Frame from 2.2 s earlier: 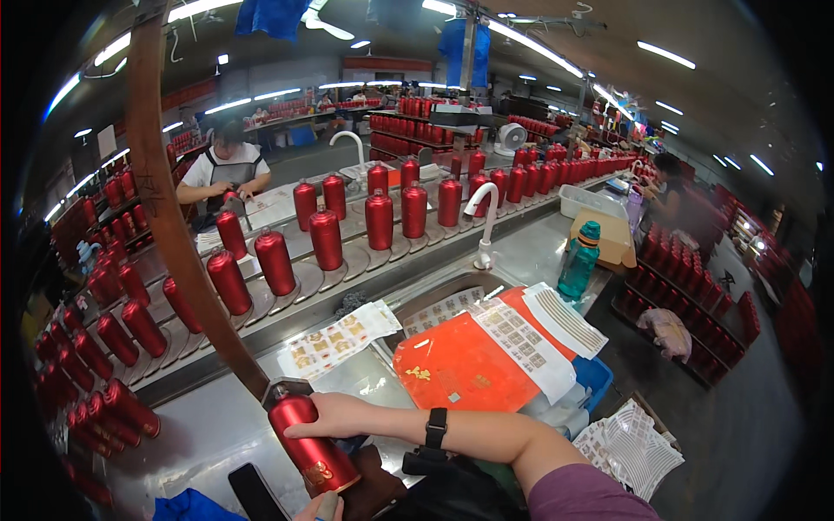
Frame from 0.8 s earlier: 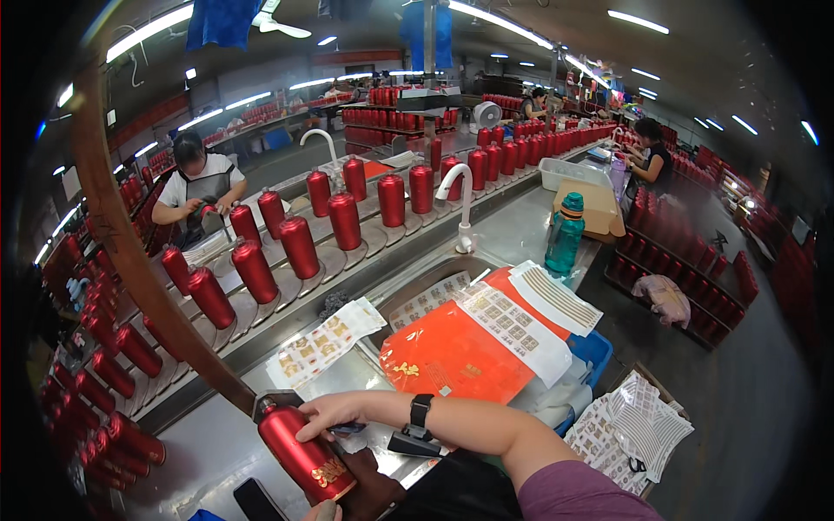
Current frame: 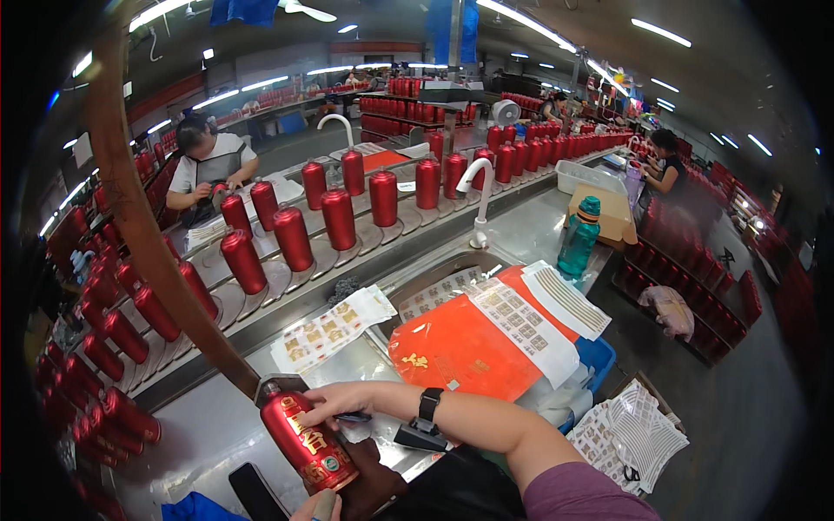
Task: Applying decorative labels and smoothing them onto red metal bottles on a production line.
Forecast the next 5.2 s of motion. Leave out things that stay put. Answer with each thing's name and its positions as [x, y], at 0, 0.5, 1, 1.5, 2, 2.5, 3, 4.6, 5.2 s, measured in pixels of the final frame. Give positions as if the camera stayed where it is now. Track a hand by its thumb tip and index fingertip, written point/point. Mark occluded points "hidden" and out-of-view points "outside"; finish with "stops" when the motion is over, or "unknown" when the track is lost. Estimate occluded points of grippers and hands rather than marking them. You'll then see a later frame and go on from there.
red metal bottle: [306, 439] [306, 441] [306, 442] [303, 449] [293, 455] [293, 455] [288, 453] hidden hidden
dark blue squeegee: [352, 417] [351, 425] [347, 443] [343, 441] [322, 446] [322, 443] [322, 453] hidden [295, 285]
left hand: [327, 512]/[337, 498] [328, 513]/[338, 498] [327, 514]/[337, 499] [327, 516]/[334, 501] outside/[301, 515] [303, 519]/[309, 508] [322, 512]/[325, 500] unknown
right hand: [297, 421]/[305, 425] [288, 424]/[296, 430] [283, 437]/[306, 411] [292, 438]/[300, 411] [267, 446]/[278, 430] [273, 443]/[277, 439] [269, 448]/[269, 445] unknown

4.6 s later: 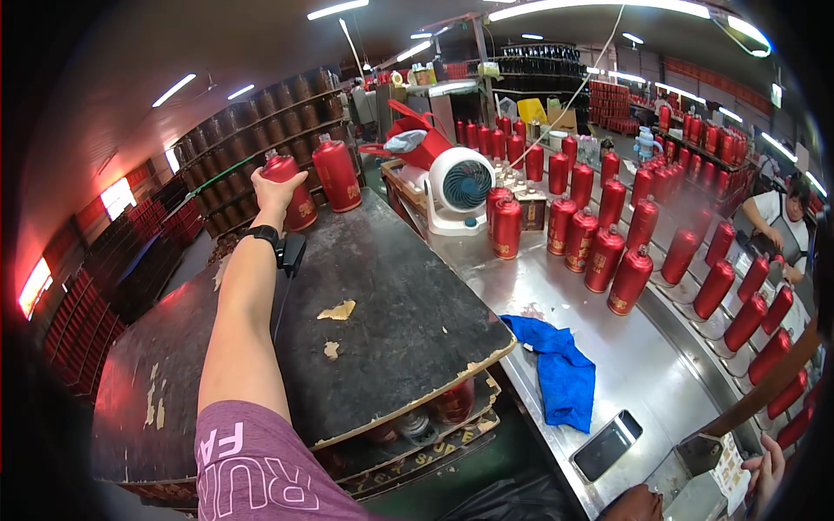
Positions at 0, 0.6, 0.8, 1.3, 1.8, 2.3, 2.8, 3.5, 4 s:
red metal bottle: [289, 193] [343, 198] stops
red metal bottle: hidden hidden hidden hidden hidden [715, 462] [728, 467] [727, 476] [721, 482]
left hand: [304, 174]/[262, 167] [394, 44]/[358, 45] [742, 99]/[732, 58] unknown

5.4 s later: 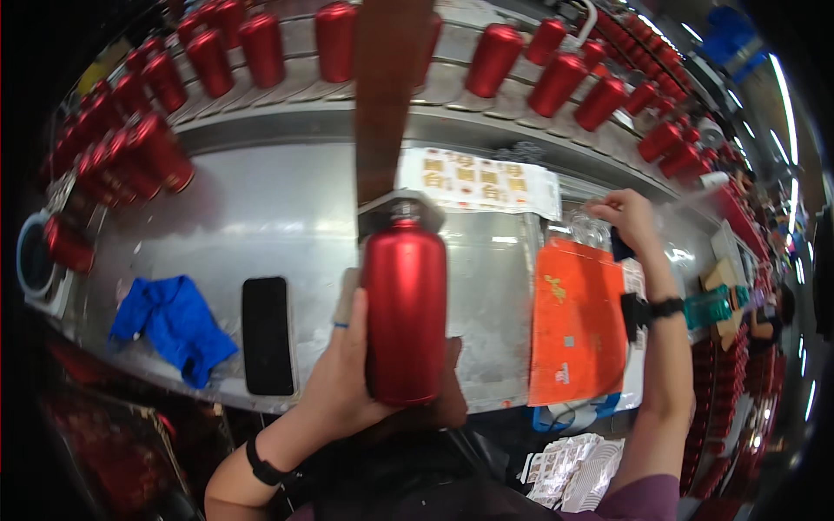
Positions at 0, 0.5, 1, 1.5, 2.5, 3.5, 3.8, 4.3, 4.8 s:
red metal bottle: [405, 307] [348, 345] [368, 340] [401, 326] [434, 314] [432, 326] [439, 327] [451, 324] [445, 323]
dark blue squeegee: [620, 244] [441, 404] [462, 373] [483, 370] [563, 302] [536, 374] [520, 358] [523, 375] [515, 372]
gold square-seal decal: hidden [349, 366] [376, 326] [413, 311] [502, 257] [448, 338] [450, 312] stops
left hand: [413, 390]/[354, 286] [369, 416]/[302, 327] [383, 349]/[327, 275] [413, 319]/[372, 253] [411, 308]/[390, 250] [416, 306]/[394, 252] [456, 317]/[403, 250] stops
right hand: [589, 213]/[598, 209] [368, 364]/[384, 349] [388, 325]/[410, 311] [425, 325]/[435, 256] [529, 238]/[528, 237] [472, 327]/[484, 318] [471, 303]/[482, 296] [484, 329]/[474, 265] [475, 327]/[467, 264]

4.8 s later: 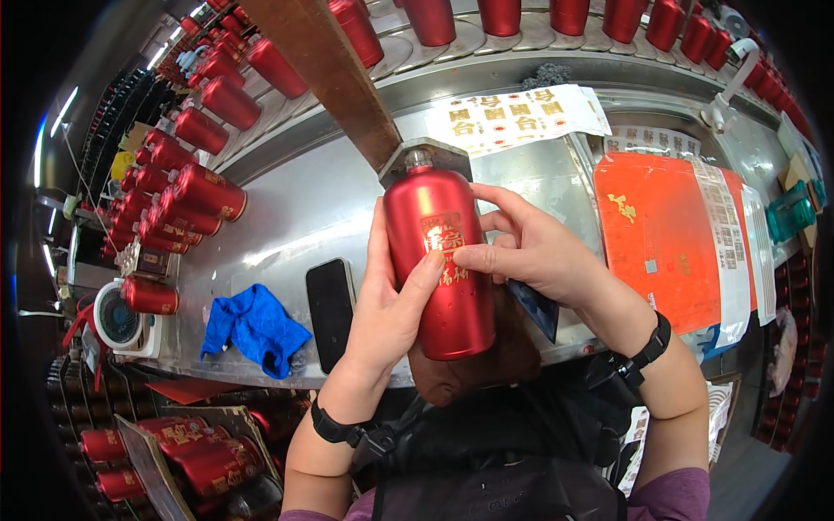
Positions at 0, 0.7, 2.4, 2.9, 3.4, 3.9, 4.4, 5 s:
red metal bottle: [439, 260] [439, 257] [416, 258] [417, 257] [417, 256] [408, 260] [390, 248] [378, 250]
dark blue squeegee: [536, 306] [533, 299] [515, 290] [511, 286] [512, 286] [505, 290] [476, 275] [471, 238]
gold square-seal decal: [446, 247] [443, 248] [425, 253] [426, 249] [427, 247] [418, 250] [403, 243] [391, 247]
left hand: [436, 251]/[391, 199] [434, 247]/[389, 196] [403, 218]/[375, 184] [403, 225]/[372, 187] [401, 221]/[372, 186] [407, 252]/[356, 198] [392, 249]/[343, 191] [373, 242]/[344, 196]
right hand: [459, 256]/[461, 195] [451, 243]/[459, 187] [423, 230]/[440, 182] [422, 228]/[437, 179] [425, 229]/[439, 176] [425, 248]/[434, 179] [400, 241]/[413, 177] [418, 176]/[415, 174]

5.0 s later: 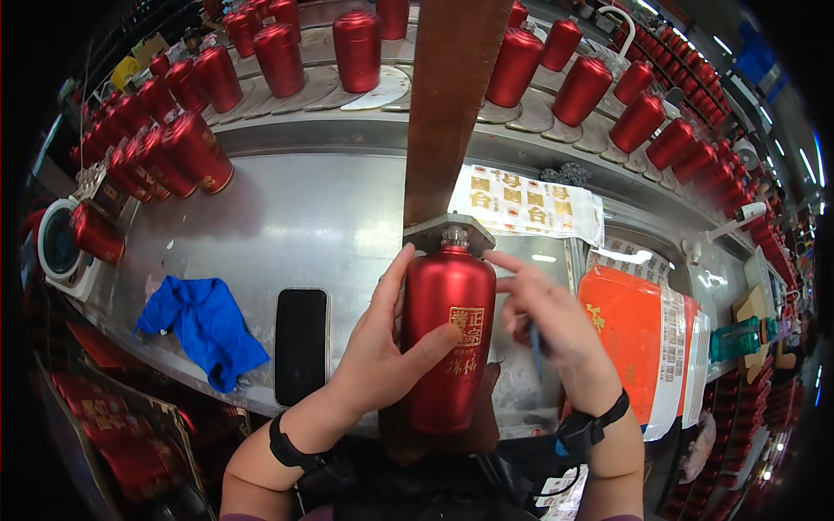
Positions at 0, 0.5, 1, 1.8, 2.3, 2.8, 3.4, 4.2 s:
red metal bottle: [447, 336] [408, 365] [384, 370] [424, 371] [460, 338] [458, 299] [438, 306] [456, 337]
dark blue squeegee: [536, 349] [454, 323] [428, 349] [489, 319] [475, 342] [463, 361] [454, 387] [590, 243]
gold square-seal decal: [464, 339] [431, 363] [405, 372] [438, 364] [472, 338] [468, 314] [452, 318] hidden
left hand: [456, 332]/[409, 252] [427, 455]/[364, 324] [402, 458]/[347, 331] [427, 463]/[373, 325] [459, 446]/[411, 289] [452, 408]/[410, 253] [433, 414]/[389, 267] [444, 431]/[402, 339]
right hand: [513, 276]/[489, 259] [454, 337]/[449, 309] [428, 364]/[414, 336] [479, 332]/[467, 303] [514, 339]/[492, 317] [496, 392]/[459, 375] [472, 390]/[440, 367] [566, 219]/[590, 219]

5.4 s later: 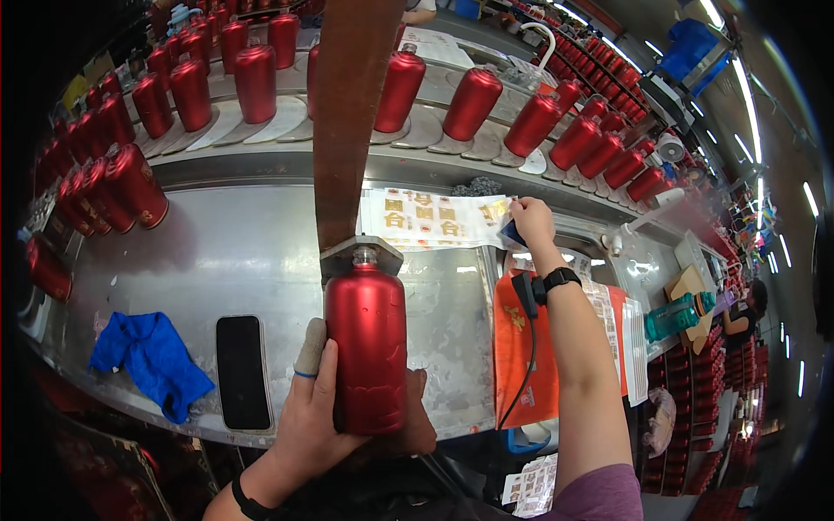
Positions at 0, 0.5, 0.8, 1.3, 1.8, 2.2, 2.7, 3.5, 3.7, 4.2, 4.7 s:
red metal bottle: [366, 346] [369, 357] [355, 362] [331, 380] [323, 385] [342, 369] [345, 362] stops
dark blue squeegee: [513, 233] [520, 232] [536, 256] [490, 371] [425, 442] [417, 377] [410, 365] stops
gold two-character decal: [494, 212] [499, 216] [518, 235] [438, 328] [369, 418] [365, 358] [362, 351] stops
left hand: [380, 425]/[329, 337] [381, 430]/[328, 348] [372, 436]/[311, 347] [347, 445]/[294, 354] [344, 438]/[287, 304] [368, 391]/[308, 299] [364, 386]/[311, 298] stops
right hand: [510, 206]/[515, 208] [518, 205]/[518, 208] [533, 234]/[539, 238] [457, 331]/[452, 325] [363, 416]/[356, 408] [360, 342]/[359, 334] [363, 328]/[374, 320] [364, 324]/[376, 314] [363, 325]/[375, 314] [362, 326]/[372, 317] [363, 325]/[368, 305]

